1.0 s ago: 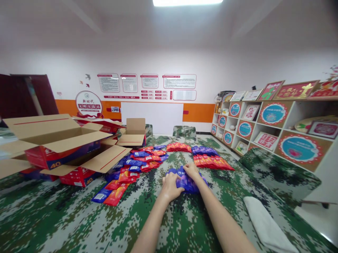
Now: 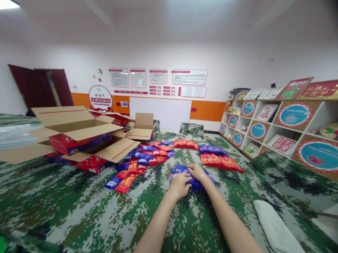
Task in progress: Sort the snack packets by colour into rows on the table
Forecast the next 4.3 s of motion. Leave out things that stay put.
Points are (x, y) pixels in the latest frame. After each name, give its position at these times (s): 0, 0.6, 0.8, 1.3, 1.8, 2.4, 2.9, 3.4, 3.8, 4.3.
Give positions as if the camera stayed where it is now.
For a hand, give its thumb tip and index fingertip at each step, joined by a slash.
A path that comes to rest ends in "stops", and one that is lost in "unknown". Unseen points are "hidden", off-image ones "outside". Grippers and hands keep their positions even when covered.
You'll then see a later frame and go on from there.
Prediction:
blue snack packet: hidden (144, 156) (144, 156) (145, 156) (165, 173) (172, 183) (191, 171) (202, 177) (200, 177) (201, 180)
left hand: (192, 186)/(195, 181) (147, 167)/(147, 158) (144, 167)/(145, 159) (145, 166)/(145, 154) (162, 168)/(161, 161) (176, 173)/(176, 173) (194, 178)/(189, 166) (205, 190)/(200, 177) (205, 191)/(198, 177) (203, 188)/(204, 180)

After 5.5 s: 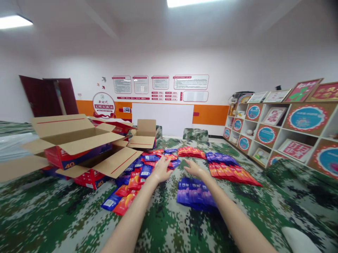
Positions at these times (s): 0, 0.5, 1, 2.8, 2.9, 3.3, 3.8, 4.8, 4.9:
pile of red and blue snack packets: (144, 172) (155, 166) (155, 168) (131, 191) (131, 192) (123, 191) stops
left hand: (173, 171)/(172, 159) (166, 151)/(162, 148) (164, 154)/(162, 153) (150, 169)/(148, 167) (152, 168)/(150, 168) (183, 206)/(184, 179) (187, 208)/(186, 187) (192, 209)/(192, 191) (193, 209)/(191, 191)
right hand: (185, 167)/(183, 160) (166, 152)/(168, 149) (164, 153)/(166, 150) (154, 168)/(155, 164) (158, 167)/(161, 162) (218, 191)/(213, 172) (232, 219)/(226, 200) (225, 218)/(218, 198) (225, 217)/(218, 198)

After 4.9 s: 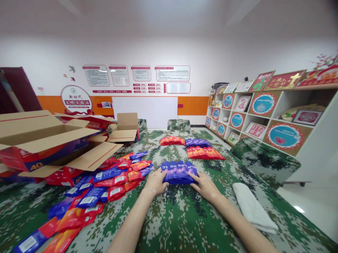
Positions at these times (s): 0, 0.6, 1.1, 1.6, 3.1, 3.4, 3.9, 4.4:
row of blue snack packets: (178, 173) (175, 167) (172, 158) (171, 152) (173, 149) stops
red snack packet: hidden (141, 164) (141, 164) (141, 164) (141, 164) (141, 164) (141, 164) (149, 160)
left hand: (168, 184)/(168, 171) (166, 176)/(165, 166) (163, 164)/(163, 158) (164, 157)/(163, 152) (171, 151)/(172, 147) (168, 151)/(168, 145) (144, 165)/(142, 160) (144, 163)/(145, 154)
right hand: (193, 185)/(189, 172) (188, 176)/(185, 166) (182, 164)/(180, 156) (180, 157)/(178, 150) (178, 153)/(176, 147) (176, 151)/(176, 145) (155, 166)/(154, 158) unknown

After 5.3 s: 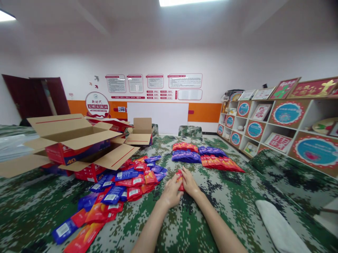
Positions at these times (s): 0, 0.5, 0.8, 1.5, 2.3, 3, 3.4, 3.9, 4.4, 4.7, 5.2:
red snack packet: (180, 180) (182, 181) (180, 181) (179, 179) (177, 170) stops
red snack packet: (150, 177) (150, 177) (150, 177) (150, 177) (150, 177) (150, 177) (154, 178) (160, 180) (190, 178) (190, 173) (185, 172)
left hand: (182, 193)/(184, 180) (184, 192)/(184, 179) (184, 195)/(184, 180) (182, 192)/(184, 181) (177, 177)/(181, 172) unknown
right hand: (184, 178)/(180, 170) (184, 177)/(181, 169) (183, 180)/(178, 173) (183, 183)/(179, 174) (180, 171)/(177, 166) (180, 168)/(176, 161) (168, 179)/(164, 168) (165, 175)/(161, 178) (192, 173)/(190, 169) (193, 168)/(191, 167) (188, 166)/(187, 166)

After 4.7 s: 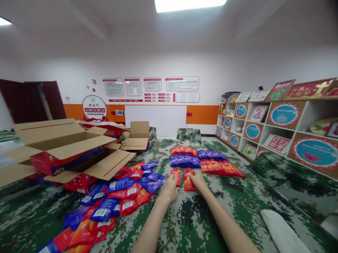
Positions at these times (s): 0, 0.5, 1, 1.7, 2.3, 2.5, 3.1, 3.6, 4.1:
red snack packet: (189, 181) (183, 179) (184, 178) (181, 177) stops
red snack packet: (136, 174) (136, 174) (136, 174) (136, 174) (136, 174) (137, 173) (141, 169) (169, 169) (197, 184)
left hand: (178, 188)/(179, 178) (177, 185)/(177, 182) (183, 190)/(184, 176) (185, 195)/(188, 184) (168, 183)/(171, 172) (147, 179)/(148, 168) (140, 171)/(141, 172) (164, 171)/(166, 169) (184, 189)/(184, 175)
right hand: (192, 175)/(190, 173) (186, 173)/(185, 172) (189, 173)/(184, 169) (182, 175)/(180, 172) (176, 170)/(173, 165) (158, 175)/(155, 168) (143, 173)/(144, 164) (175, 165)/(175, 163) (201, 179)/(198, 177)

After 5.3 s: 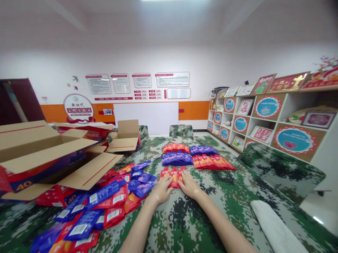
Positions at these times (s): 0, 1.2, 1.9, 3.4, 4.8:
red snack packet: (115, 199) (115, 199) (119, 200) (190, 189) (188, 173)
left hand: (172, 189)/(174, 178) (163, 186)/(164, 174) (116, 206)/(120, 189) (188, 202)/(189, 193) (192, 183)/(193, 180)
right hand: (179, 181)/(181, 172) (176, 175)/(175, 166) (135, 192)/(130, 191) (193, 180)/(191, 177) (190, 174)/(186, 170)

